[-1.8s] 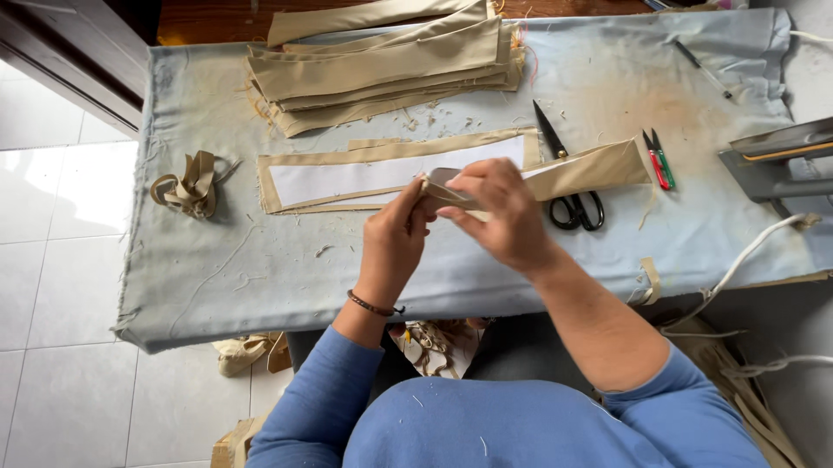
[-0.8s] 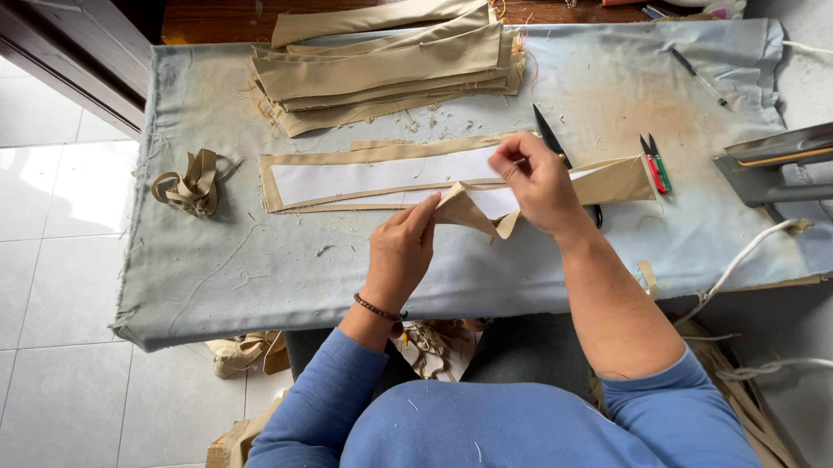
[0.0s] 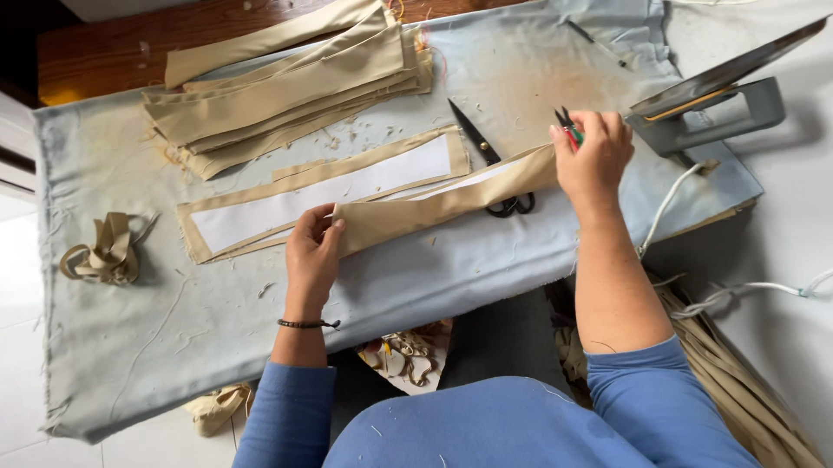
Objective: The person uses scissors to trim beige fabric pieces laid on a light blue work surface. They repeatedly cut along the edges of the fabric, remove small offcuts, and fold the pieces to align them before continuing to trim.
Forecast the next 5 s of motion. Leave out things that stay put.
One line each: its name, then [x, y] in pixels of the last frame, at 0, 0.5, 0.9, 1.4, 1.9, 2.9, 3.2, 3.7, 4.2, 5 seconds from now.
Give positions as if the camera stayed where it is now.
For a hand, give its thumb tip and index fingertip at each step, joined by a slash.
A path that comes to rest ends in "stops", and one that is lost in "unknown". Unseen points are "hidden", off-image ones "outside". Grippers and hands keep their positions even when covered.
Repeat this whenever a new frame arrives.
plain beige fabric collar: [445, 203] [424, 199] [420, 201] [348, 147] [308, 124] [285, 96] stops
beige collar piece with white interfacing: [325, 195] [325, 195] [325, 195] [325, 195] [325, 195] [325, 195] [320, 198] [329, 195] [351, 226] [361, 224]
large black tailor's scissors: [488, 152] [488, 152] [488, 152] [488, 152] [488, 152] [488, 152] [488, 152] [518, 176] [454, 256] [457, 254]
left hand: [339, 218]/[334, 208] [285, 206]/[297, 216] [266, 210]/[287, 223] [213, 201]/[210, 197] [178, 165]/[178, 158] [392, 156]/[387, 134] [416, 152]/[410, 147] [420, 173]/[412, 162] [387, 193]/[378, 173] [390, 194]/[381, 170]
right hand: [553, 129]/[572, 121] [547, 142]/[551, 165] [535, 133]/[546, 154] [482, 114]/[479, 110] [425, 80]/[429, 71] [470, 135]/[482, 133] [500, 207]/[510, 194] [507, 241]/[512, 220] [458, 306]/[472, 302] [459, 300]/[476, 303]

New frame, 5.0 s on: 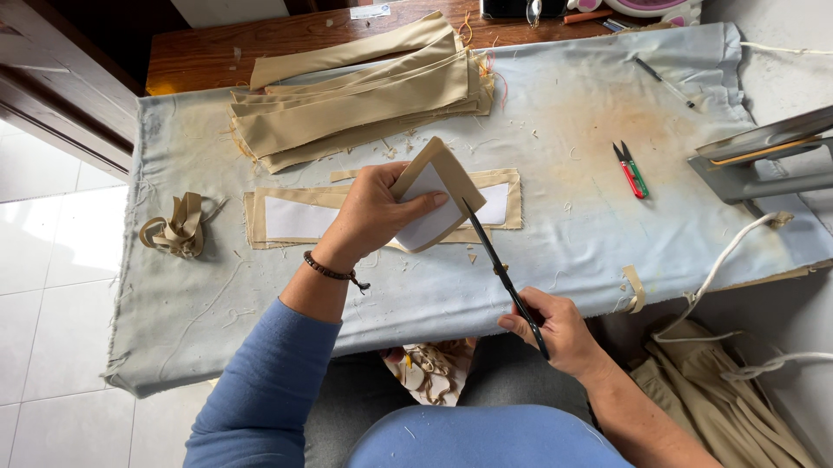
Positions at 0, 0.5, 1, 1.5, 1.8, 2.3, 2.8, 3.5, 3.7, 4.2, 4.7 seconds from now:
beige collar piece with white interfacing: [416, 229] [420, 235] [429, 239] [432, 244] [433, 245] [437, 247] [438, 252] [399, 224] [402, 228] [366, 219] [368, 223]
large black tailor's scissors: [501, 272] [500, 272] [501, 270] [498, 271] [497, 272] [495, 267] [495, 268] [579, 216] [578, 225] [497, 311] [503, 297]
left hand: [447, 205]/[440, 181] [452, 217]/[444, 190] [456, 221]/[449, 197] [459, 211]/[454, 205] [462, 208]/[457, 206] [462, 210]/[459, 209] [464, 216]/[463, 216] [497, 252]/[474, 255] [503, 275]/[495, 277] [395, 218]/[385, 199] [407, 238]/[397, 210]
right hand: [498, 318]/[514, 324] [496, 316]/[515, 323] [493, 314]/[514, 321] [490, 316]/[513, 323] [492, 314]/[514, 324] [490, 311]/[512, 323] [491, 307]/[511, 321] [504, 253]/[527, 254] [504, 252]/[524, 255] [520, 371]/[522, 368] [520, 345]/[534, 343]

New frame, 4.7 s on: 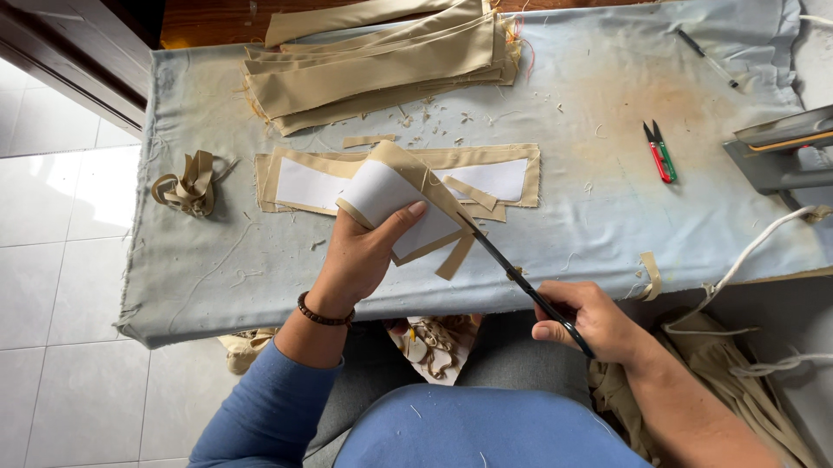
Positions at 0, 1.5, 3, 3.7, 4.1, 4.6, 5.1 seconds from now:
beige collar piece with white interfacing: [379, 187] [389, 194] [382, 208] [378, 212] [381, 217] [366, 216] [373, 220]
large black tailor's scissors: [514, 276] [511, 274] [495, 282] [486, 290] [482, 289] stops
left hand: [419, 208]/[410, 178] [453, 225]/[418, 188] [438, 230]/[422, 225] [429, 248]/[423, 237] [431, 256]/[426, 243] [401, 235]/[399, 217] [416, 246]/[416, 238]
right hand: [527, 325]/[541, 324] [521, 320]/[541, 320] [497, 325]/[518, 326] [487, 336]/[509, 334] [484, 333]/[505, 332] [484, 344]/[511, 340] [479, 343]/[502, 338]

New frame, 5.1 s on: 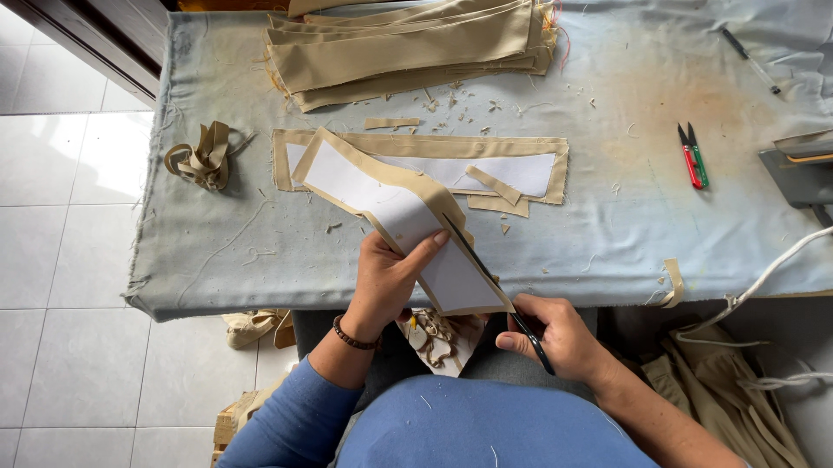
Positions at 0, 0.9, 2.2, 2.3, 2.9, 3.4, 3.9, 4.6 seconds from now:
beige collar piece with white interfacing: [398, 207] [404, 212] [394, 214] [397, 217] [411, 226] [411, 228] [401, 209] [415, 222]
large black tailor's scissors: [498, 290] [492, 287] [483, 286] [482, 284] [479, 277] [479, 275] [480, 284] [477, 276]
left hand: [442, 237]/[442, 228] [451, 244]/[441, 238] [422, 228]/[414, 218] [427, 232]/[422, 227] [439, 240]/[432, 229] [443, 245]/[438, 232] [420, 219]/[415, 208] [440, 236]/[434, 221]
right hand: [497, 339]/[520, 336] [488, 333]/[508, 331] [486, 337]/[510, 336] [484, 338]/[504, 332] [481, 327]/[498, 328] [481, 325]/[504, 328] [481, 333]/[501, 335] [473, 330]/[496, 330]

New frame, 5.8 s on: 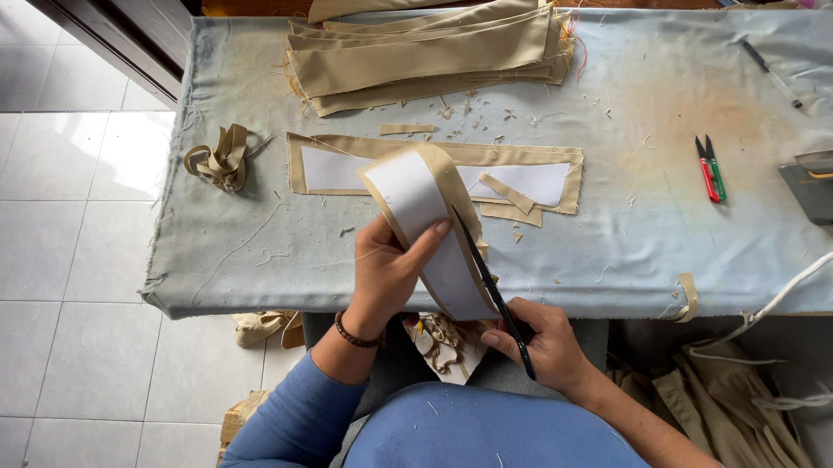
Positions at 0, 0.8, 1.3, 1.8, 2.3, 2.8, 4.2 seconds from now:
beige collar piece with white interfacing: [424, 217] [433, 236] [434, 237] [422, 208] [440, 215] [445, 227] [459, 242]
large black tailor's scissors: [491, 283] [487, 277] [487, 274] [495, 278] [493, 272] [491, 268] [493, 259]
left hand: [442, 227]/[434, 227] [452, 245]/[444, 245] [459, 255]/[450, 249] [440, 201]/[437, 200] [454, 208]/[449, 222] [459, 216]/[455, 226] [455, 203]/[459, 200]
right hand: [486, 335]/[509, 338] [484, 328]/[501, 335] [483, 327]/[504, 336] [484, 326]/[515, 331] [483, 322]/[505, 327] [480, 322]/[505, 327] [482, 309]/[512, 321]

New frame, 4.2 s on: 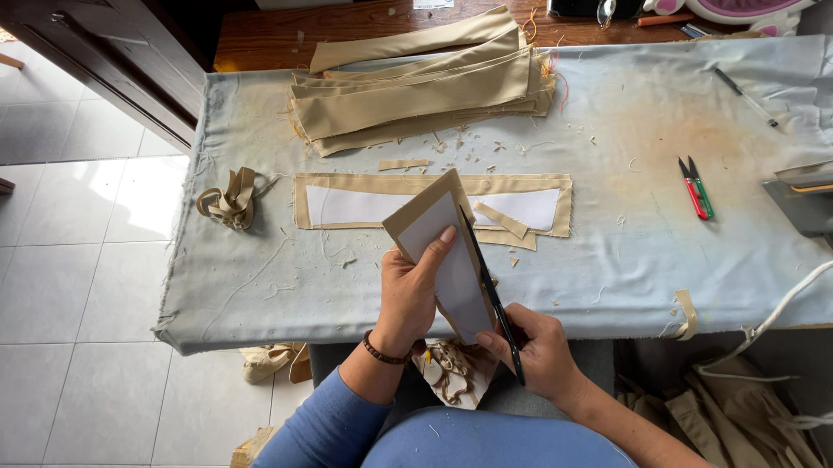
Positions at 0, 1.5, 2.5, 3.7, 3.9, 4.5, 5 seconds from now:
beige collar piece with white interfacing: [454, 270] [457, 281] [407, 295] [408, 290] [412, 293] [419, 296] [420, 300]
large black tailor's scissors: [489, 285] [489, 283] [543, 283] [544, 277] [542, 277] [538, 279] [529, 274]
left hand: [448, 234]/[453, 230] [452, 249]/[457, 250] [455, 259]/[463, 258] [455, 235]/[466, 234] [464, 241]/[474, 243] [481, 249]/[483, 243] [481, 258]/[481, 255]
right hand: [481, 335]/[512, 345] [481, 331]/[517, 344] [571, 340]/[588, 331] [564, 328]/[614, 314] [560, 329]/[607, 313] [555, 320]/[582, 317] [550, 319]/[581, 316]

